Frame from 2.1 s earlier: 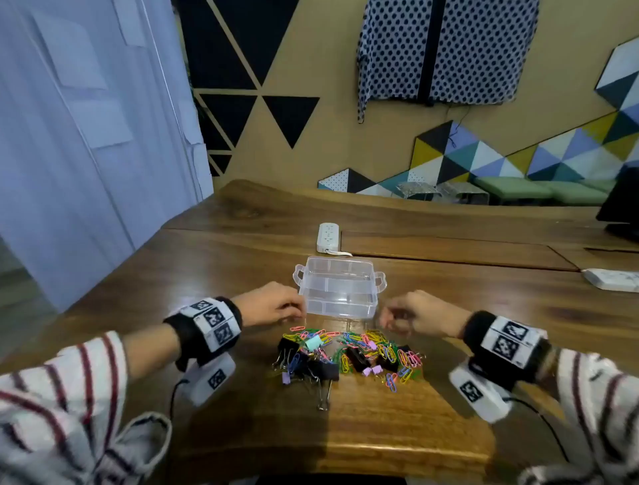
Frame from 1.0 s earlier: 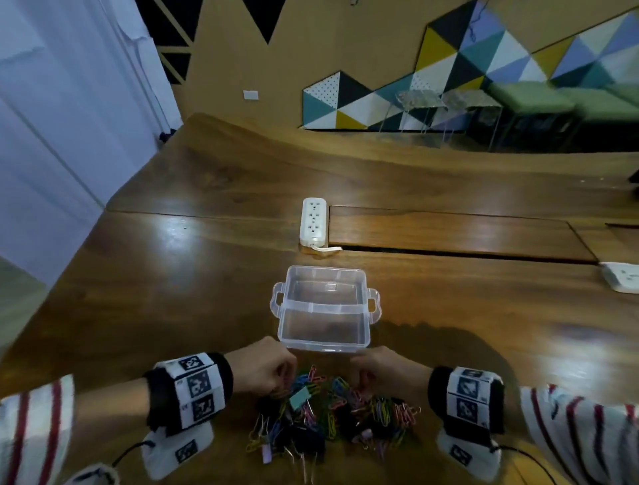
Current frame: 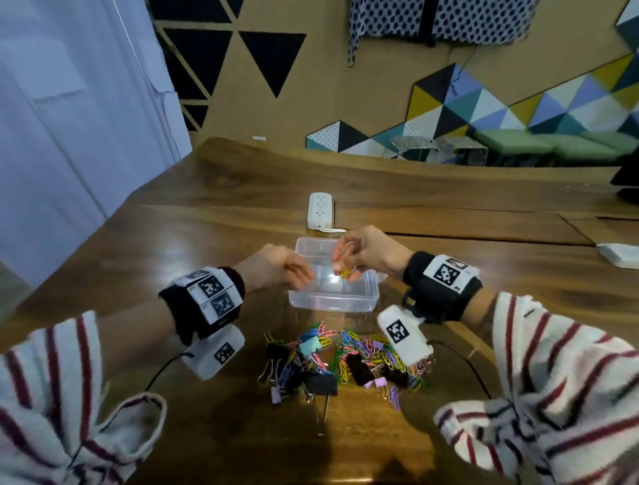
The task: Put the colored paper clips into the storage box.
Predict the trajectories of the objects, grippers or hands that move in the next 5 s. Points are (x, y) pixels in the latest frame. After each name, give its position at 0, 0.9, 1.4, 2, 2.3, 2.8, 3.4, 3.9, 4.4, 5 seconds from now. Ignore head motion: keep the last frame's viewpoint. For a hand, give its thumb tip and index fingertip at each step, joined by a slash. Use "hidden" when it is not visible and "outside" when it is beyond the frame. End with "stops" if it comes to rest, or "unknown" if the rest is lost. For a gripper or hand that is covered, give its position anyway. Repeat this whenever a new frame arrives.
yellow paper clip: hidden hidden (300, 326) (312, 271) hidden hidden hidden hidden hidden hidden
small bunch of colored paper clips: hidden hidden hidden (372, 312) (362, 290) hidden hidden hidden hidden hidden
left hand: (298, 283)/(309, 277) (287, 342)/(295, 329) (300, 331)/(304, 324) (306, 270)/(315, 271) (303, 297)/(319, 297) (290, 305)/(313, 306) (378, 340)/(389, 333) (386, 343)/(396, 354) (336, 291)/(346, 292) (275, 305)/(290, 323)
right hand: (335, 269)/(336, 261) (368, 325)/(363, 327) (357, 335)/(349, 333) (374, 308)/(369, 307) (358, 289)/(358, 284) (351, 281)/(341, 285) (406, 369)/(410, 342) (429, 355)/(424, 347) (420, 334)/(416, 331) (361, 287)/(350, 288)

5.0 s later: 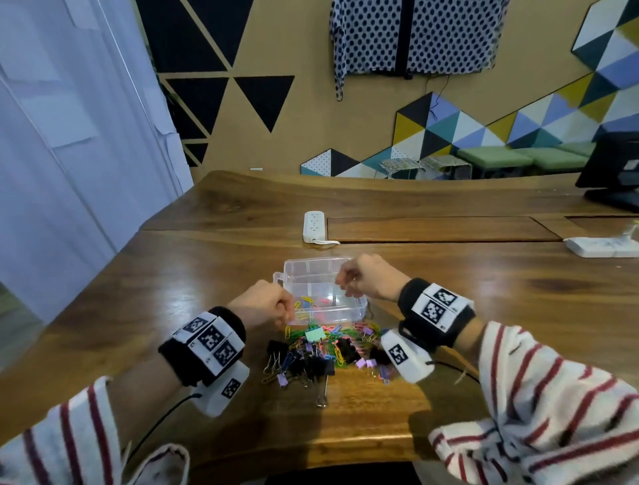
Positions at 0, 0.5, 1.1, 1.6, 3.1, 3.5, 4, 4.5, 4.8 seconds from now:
blue paper clip: hidden hidden hidden hidden hidden (361, 317) (352, 302) (316, 291) hidden
left hand: (277, 303)/(291, 318) (302, 349)/(314, 334) (306, 350)/(307, 340) (306, 311)/(311, 303) (313, 348)/(319, 338) (310, 350)/(311, 337) (311, 346)/(309, 336) (314, 327)/(310, 325) (302, 300)/(302, 298)
right hand: (349, 282)/(341, 284) (402, 374)/(387, 339) (414, 364)/(407, 351) (422, 349)/(415, 349) (354, 332)/(348, 336) (370, 320)/(366, 318) (355, 307)/(356, 304) (320, 282)/(320, 283) (342, 294)/(334, 299)

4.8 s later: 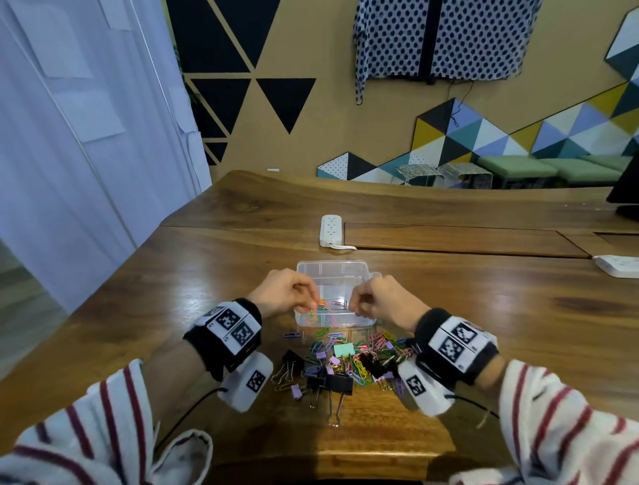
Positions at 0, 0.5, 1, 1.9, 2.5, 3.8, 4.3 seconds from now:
left hand: (319, 306)/(319, 304) (296, 299)/(308, 309) (323, 344)/(323, 338) (304, 286)/(313, 285) (320, 340)/(320, 334) (304, 349)/(313, 338) (271, 356)/(279, 358)
right hand: (359, 302)/(351, 306) (375, 341)/(363, 339) (385, 329)/(380, 329) (381, 336)/(370, 336) (367, 348)/(361, 349) (349, 282)/(344, 282) (366, 327)/(357, 329)

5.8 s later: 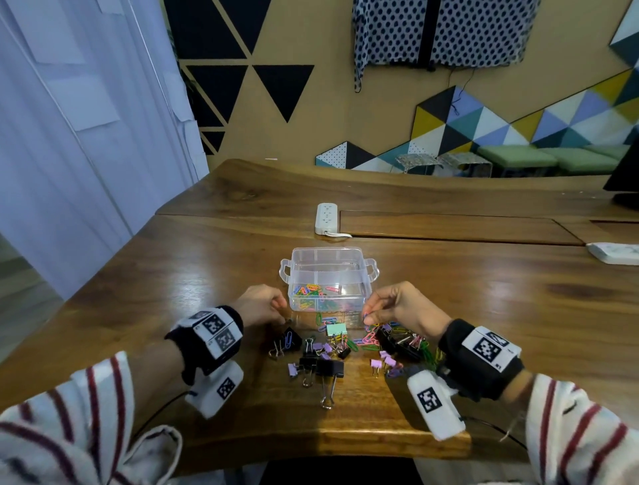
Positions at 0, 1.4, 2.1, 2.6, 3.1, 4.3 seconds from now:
green and pink paper clips: hidden hidden (364, 325) (375, 304) (378, 291) hidden
left hand: (284, 319)/(287, 306) (332, 288)/(343, 280) (312, 322)/(318, 316) (338, 331)/(347, 330) (317, 282)/(321, 275) (327, 325)/(337, 315)
right hand: (363, 321)/(363, 317) (379, 313)/(369, 308) (373, 315)/(363, 319) (382, 303)/(379, 301) (379, 291)/(375, 286) (344, 339)/(351, 311)

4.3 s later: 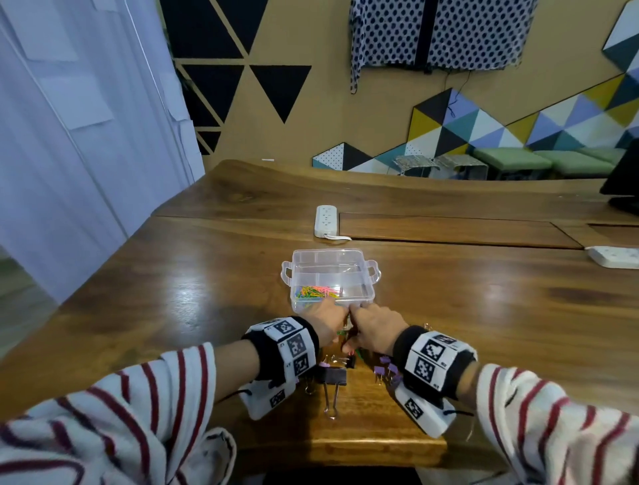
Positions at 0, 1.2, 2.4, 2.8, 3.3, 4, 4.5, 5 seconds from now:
green and blue paper clips: hidden hidden hidden hidden hidden hidden (410, 350) (396, 336)
left hand: (329, 330)/(338, 320) (314, 284)/(322, 280) (319, 341)/(314, 329) (321, 339)/(315, 329) (354, 324)/(360, 326) (367, 335)/(361, 337) (346, 322)/(347, 321) (318, 278)/(318, 274)
right hand: (346, 345)/(353, 316) (366, 333)/(357, 332) (334, 286)/(323, 293) (340, 328)/(330, 323) (385, 311)/(377, 311) (403, 376)/(396, 374) (411, 359)/(417, 352) (395, 344)/(398, 339)

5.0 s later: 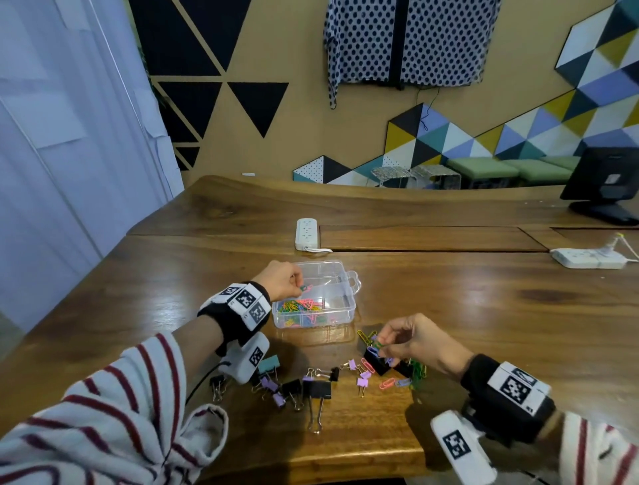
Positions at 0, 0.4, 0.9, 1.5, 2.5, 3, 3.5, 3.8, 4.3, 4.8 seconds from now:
green and blue paper clips: (377, 346) (364, 297) (319, 300) hidden hidden hidden hidden hidden hidden hidden
green paper clips: hidden hidden hidden (427, 390) (427, 390) (427, 390) (426, 397) (419, 398) (381, 349) (329, 297)
left hand: (299, 292)/(299, 287) (290, 298)/(299, 301) (309, 328)/(318, 334) (396, 380)/(385, 375) (414, 384)/(417, 366) (400, 373)/(404, 373) (398, 368)/(403, 366) (352, 307)/(357, 305) (297, 284)/(299, 284) (315, 309)/(326, 317)
right hand: (377, 354)/(378, 349) (365, 303)/(362, 298) (331, 296)/(322, 298) (414, 359)/(430, 354) (439, 388)/(424, 371) (435, 379)/(437, 374) (426, 404)/(423, 386) (423, 400)/(422, 394) (393, 357)/(391, 350) (331, 288)/(333, 288)

